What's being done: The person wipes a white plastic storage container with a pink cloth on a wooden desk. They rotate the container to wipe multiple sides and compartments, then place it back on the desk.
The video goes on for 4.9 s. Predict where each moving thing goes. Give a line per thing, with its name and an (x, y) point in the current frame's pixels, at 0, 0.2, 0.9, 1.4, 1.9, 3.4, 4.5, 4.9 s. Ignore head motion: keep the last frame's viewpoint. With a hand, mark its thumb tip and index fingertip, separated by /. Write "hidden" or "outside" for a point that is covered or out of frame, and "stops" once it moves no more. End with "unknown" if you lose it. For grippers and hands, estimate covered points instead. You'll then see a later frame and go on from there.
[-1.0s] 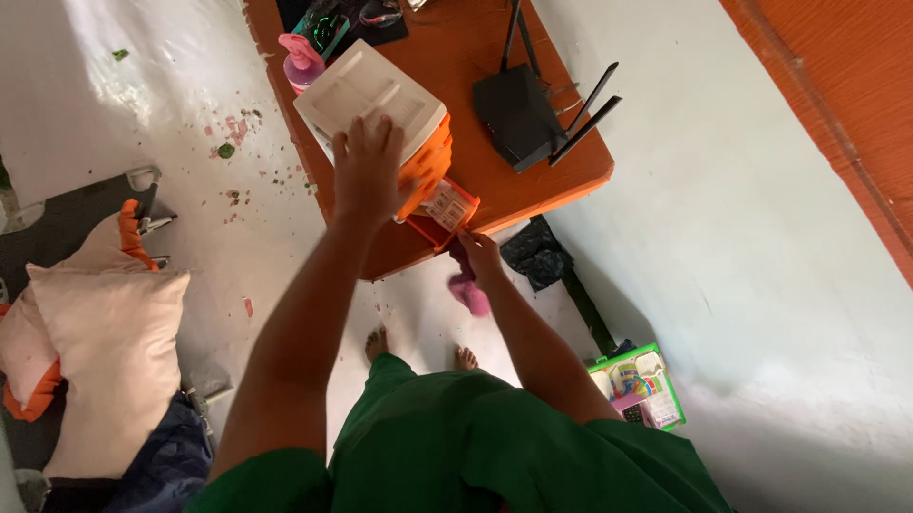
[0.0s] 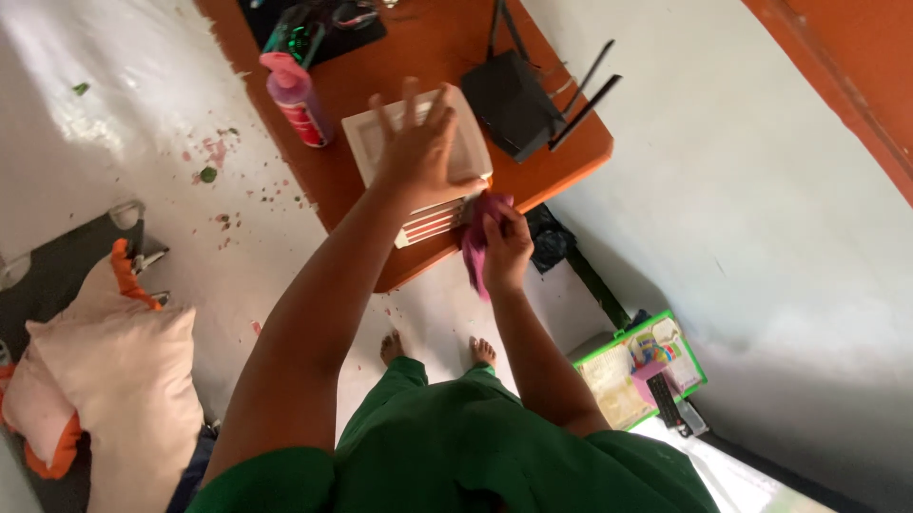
white plastic container with orange drawers: (419, 160) (408, 153) (415, 134) (415, 135) (411, 136) (415, 150) (408, 146) (407, 138)
pink cloth: (481, 237) (492, 207) (484, 218) (486, 216) (474, 232) (474, 238) (478, 246) (446, 234)
left hand: (479, 185)/(445, 110) (478, 178)/(464, 100) (483, 162)/(470, 81) (478, 167)/(472, 85) (471, 170)/(470, 91) (468, 178)/(464, 102) (468, 177)/(462, 99) (471, 174)/(465, 94)
right hand: (489, 223)/(494, 209) (466, 207)/(471, 199) (475, 211)/(479, 208) (480, 202)/(481, 191) (480, 203)/(480, 194) (491, 229)/(497, 225) (481, 192)/(487, 177) (441, 206)/(446, 188)

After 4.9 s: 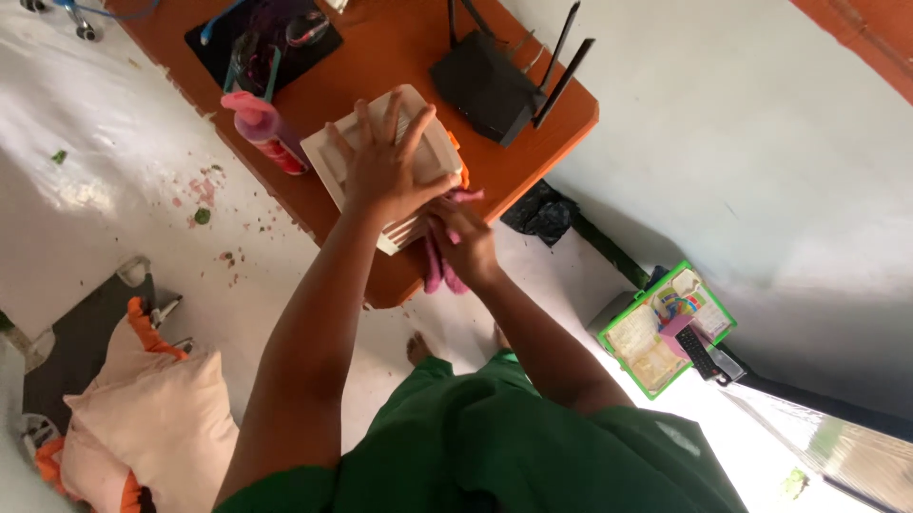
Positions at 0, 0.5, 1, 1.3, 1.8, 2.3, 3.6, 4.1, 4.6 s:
white plastic container with orange drawers: (384, 165) (379, 163) (376, 149) (375, 149) (381, 147) (384, 147) (382, 178) (384, 192) (401, 195)
pink cloth: (445, 249) (445, 261) (426, 243) (430, 230) (434, 242) (436, 243) (462, 245) (484, 247) (437, 278)
left hand: (455, 185)/(431, 109) (447, 175)/(423, 100) (447, 169)/(421, 91) (445, 170)/(426, 90) (445, 174)/(428, 96) (444, 178)/(429, 96) (443, 210)/(437, 137) (408, 191)/(376, 140) (435, 250)/(404, 164)
right hand: (434, 223)/(435, 205) (464, 261)/(444, 242) (433, 238)/(418, 228) (389, 253)/(383, 232) (387, 244)/(385, 229) (392, 241)/(384, 231) (457, 204)/(452, 191) (458, 260)/(454, 248) (454, 282)/(446, 274)

